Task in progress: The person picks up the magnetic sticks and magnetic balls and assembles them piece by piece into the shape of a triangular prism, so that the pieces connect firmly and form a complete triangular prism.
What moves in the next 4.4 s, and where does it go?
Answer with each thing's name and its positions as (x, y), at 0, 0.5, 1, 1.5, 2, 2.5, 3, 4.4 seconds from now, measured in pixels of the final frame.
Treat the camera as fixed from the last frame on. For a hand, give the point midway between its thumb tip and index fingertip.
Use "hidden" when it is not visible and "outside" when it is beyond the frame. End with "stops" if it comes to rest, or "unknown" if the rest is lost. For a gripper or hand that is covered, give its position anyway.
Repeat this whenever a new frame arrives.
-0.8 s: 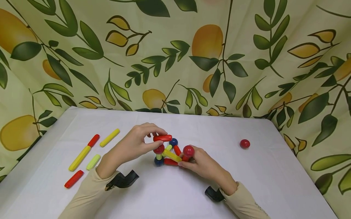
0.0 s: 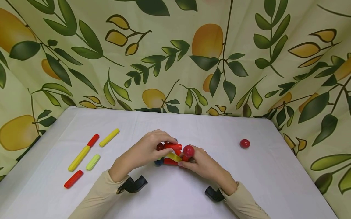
magnetic stick and ball structure: (174, 156) (174, 156) (175, 156) (173, 155) (173, 155) (173, 156) (175, 156) (181, 156)
short red magnetic stick: (173, 147) (172, 149) (172, 150) (173, 149) (173, 149) (173, 149) (176, 151) (186, 150)
left hand: (177, 149) (177, 152) (176, 153) (169, 153) (170, 152) (165, 155) (159, 153) (122, 135)
right hand: (181, 164) (180, 163) (181, 163) (181, 163) (181, 164) (181, 165) (183, 164) (191, 156)

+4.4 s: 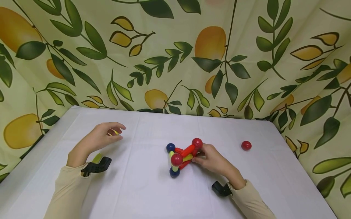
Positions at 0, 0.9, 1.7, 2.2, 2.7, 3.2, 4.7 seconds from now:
magnetic stick and ball structure: (183, 157) (184, 158) (184, 158) (184, 159) (183, 160) (182, 161) (178, 166)
short red magnetic stick: (188, 151) (190, 152) (190, 152) (191, 153) (191, 155) (189, 155) (186, 159)
short light green magnetic stick: (97, 159) (97, 159) (97, 160) (107, 161) (126, 153) (142, 152) (163, 159)
left hand: (124, 135) (108, 140) (102, 159) (110, 162) (129, 156) (143, 154) (164, 161)

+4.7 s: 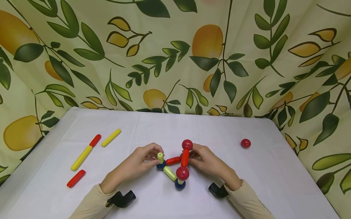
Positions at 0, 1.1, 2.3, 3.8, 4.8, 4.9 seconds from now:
magnetic stick and ball structure: (177, 165) (177, 165) (177, 165) (186, 166) stops
short red magnetic stick: (185, 158) (185, 158) (185, 158) (194, 156) (196, 159) (197, 161)
short light green magnetic stick: (161, 158) (160, 159) (160, 159) (169, 166) stops
red magnetic ball: (246, 144) hidden (245, 143) (220, 137) (186, 157) (184, 159)
left hand: (163, 160) (163, 166) (164, 167) (173, 176) stops
right hand: (186, 158) (227, 138) (244, 146) (219, 140) (184, 162) (181, 164)

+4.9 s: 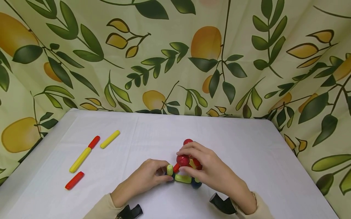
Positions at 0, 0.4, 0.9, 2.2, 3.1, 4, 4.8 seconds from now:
magnetic stick and ball structure: (186, 168) (186, 162) (185, 162) (176, 157) stops
short red magnetic stick: (196, 162) (193, 152) (194, 152) (184, 146) stops
short light green magnetic stick: (169, 170) (171, 175) hidden (162, 163) stops
red magnetic ball: (183, 160) (175, 169) (173, 169) (161, 155) stops
long yellow magnetic stick: (110, 139) (110, 139) (110, 139) (110, 139) (110, 139) (113, 142) (124, 146)
left hand: (173, 179) (175, 181) (175, 181) (165, 169) (140, 148) (114, 142) (127, 148)
right hand: (180, 165) (173, 173) (171, 173) (187, 159) (185, 165) (187, 162) (189, 169)

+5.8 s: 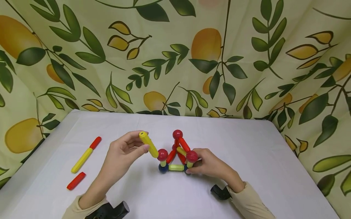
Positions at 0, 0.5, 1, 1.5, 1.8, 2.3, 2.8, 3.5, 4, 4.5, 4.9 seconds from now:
long yellow magnetic stick: (149, 144) (172, 168) (180, 173) (177, 170) (175, 167) (175, 165) stops
left hand: (150, 142) (173, 165) (180, 169) (177, 168) (176, 167) (179, 168) (178, 169) (159, 164) (166, 157) (166, 158) (167, 160)

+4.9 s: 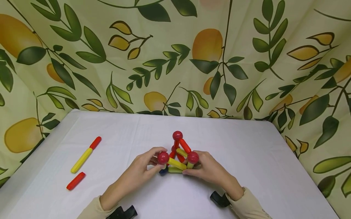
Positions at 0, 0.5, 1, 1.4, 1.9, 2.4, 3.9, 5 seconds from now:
short red magnetic stick: (95, 143) (95, 143) (95, 143) (95, 143) (95, 143) (96, 142) (107, 146) (126, 140)
left hand: (167, 160) (167, 161) (150, 151) (125, 139) (108, 138) (98, 146) (105, 149) (127, 142)

